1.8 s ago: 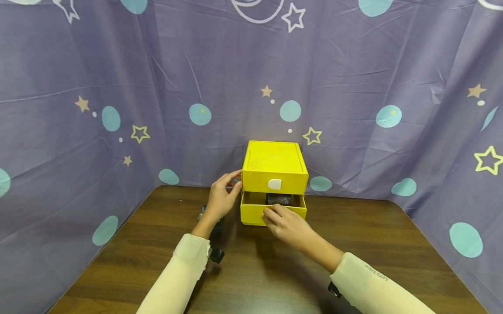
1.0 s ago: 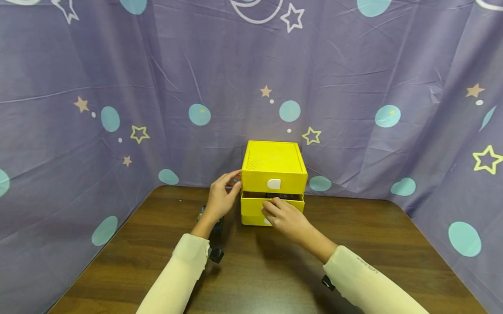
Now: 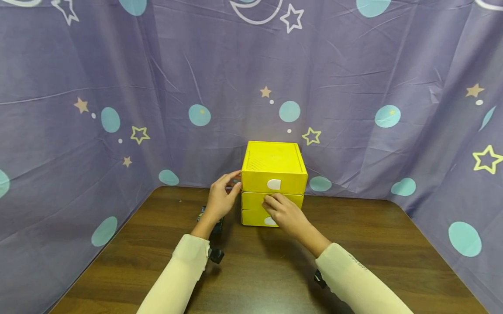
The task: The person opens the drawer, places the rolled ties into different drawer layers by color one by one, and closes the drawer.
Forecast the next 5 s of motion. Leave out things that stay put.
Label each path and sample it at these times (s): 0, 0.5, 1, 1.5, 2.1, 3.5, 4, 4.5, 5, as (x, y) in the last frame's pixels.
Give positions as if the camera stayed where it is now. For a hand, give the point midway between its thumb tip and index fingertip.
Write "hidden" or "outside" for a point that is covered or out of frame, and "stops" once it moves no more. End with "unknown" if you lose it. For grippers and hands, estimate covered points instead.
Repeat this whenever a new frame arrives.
left hand: (236, 176) (236, 176) (235, 176) (236, 177) (236, 177) (232, 175) (243, 193) (256, 213) (265, 222)
right hand: (260, 205) (260, 204) (265, 203) (278, 183) (296, 166) (300, 177) stops

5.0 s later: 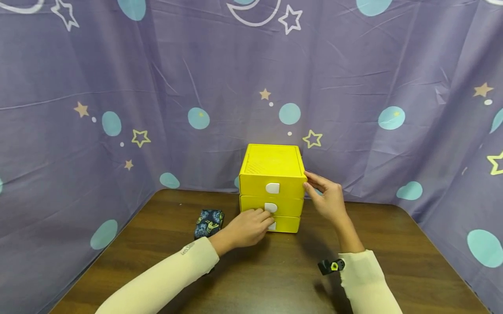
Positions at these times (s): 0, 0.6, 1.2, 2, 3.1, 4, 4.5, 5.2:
yellow drawer with white handle: (277, 224) (273, 224) (272, 224) (272, 225) (271, 229) (271, 232) (271, 235) (272, 237)
left hand: (264, 225) (270, 229) (271, 231) (272, 233) (272, 240) (273, 248) (275, 253) (274, 260)

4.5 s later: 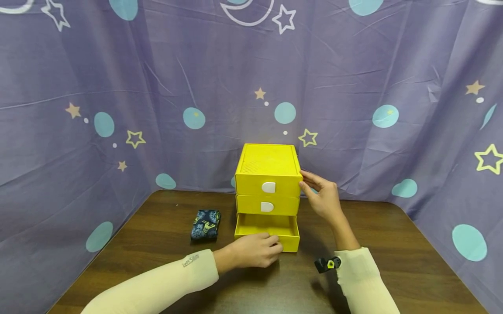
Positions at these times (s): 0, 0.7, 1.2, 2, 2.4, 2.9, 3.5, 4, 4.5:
yellow drawer with white handle: (267, 234) (267, 236) (267, 238) (268, 241) (268, 242) (267, 243) (268, 245) stops
left hand: (271, 252) (270, 258) (270, 263) (269, 270) (270, 273) (269, 275) (269, 278) stops

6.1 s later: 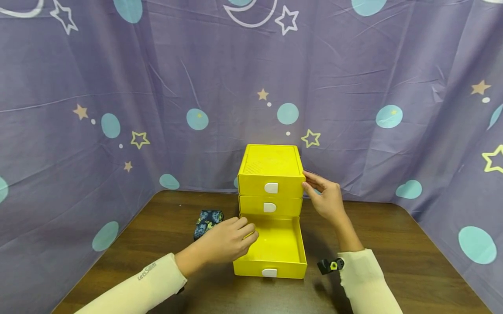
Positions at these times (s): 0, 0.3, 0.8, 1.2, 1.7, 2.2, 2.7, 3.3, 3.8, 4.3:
rolled navy floral tie: (208, 222) (208, 222) (208, 222) (211, 226) (213, 223) (213, 221) (214, 216) (214, 210) (222, 211) (230, 215)
left hand: (248, 237) (232, 228) (215, 229) (211, 230) (210, 226) (208, 224) (208, 218) (208, 213) (214, 215) (223, 221)

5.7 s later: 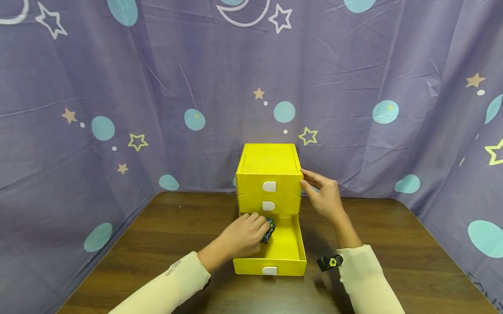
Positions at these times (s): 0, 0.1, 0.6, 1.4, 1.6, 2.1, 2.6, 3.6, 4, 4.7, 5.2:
left hand: (257, 232) (257, 233) (263, 235) (268, 243) (268, 241) (269, 238) (277, 254) (273, 278) (270, 278) (270, 274) (270, 272)

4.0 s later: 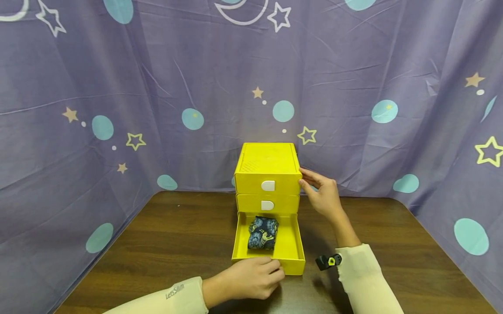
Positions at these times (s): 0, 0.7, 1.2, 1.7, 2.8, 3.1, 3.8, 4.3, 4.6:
yellow drawer with white handle: (268, 245) (268, 244) (268, 242) (268, 240) (268, 235) (268, 234) (267, 231) (267, 229) (267, 226)
left hand: (269, 279) (269, 275) (269, 272) (268, 268) (267, 256) (267, 252) (265, 243) (267, 238) (267, 236)

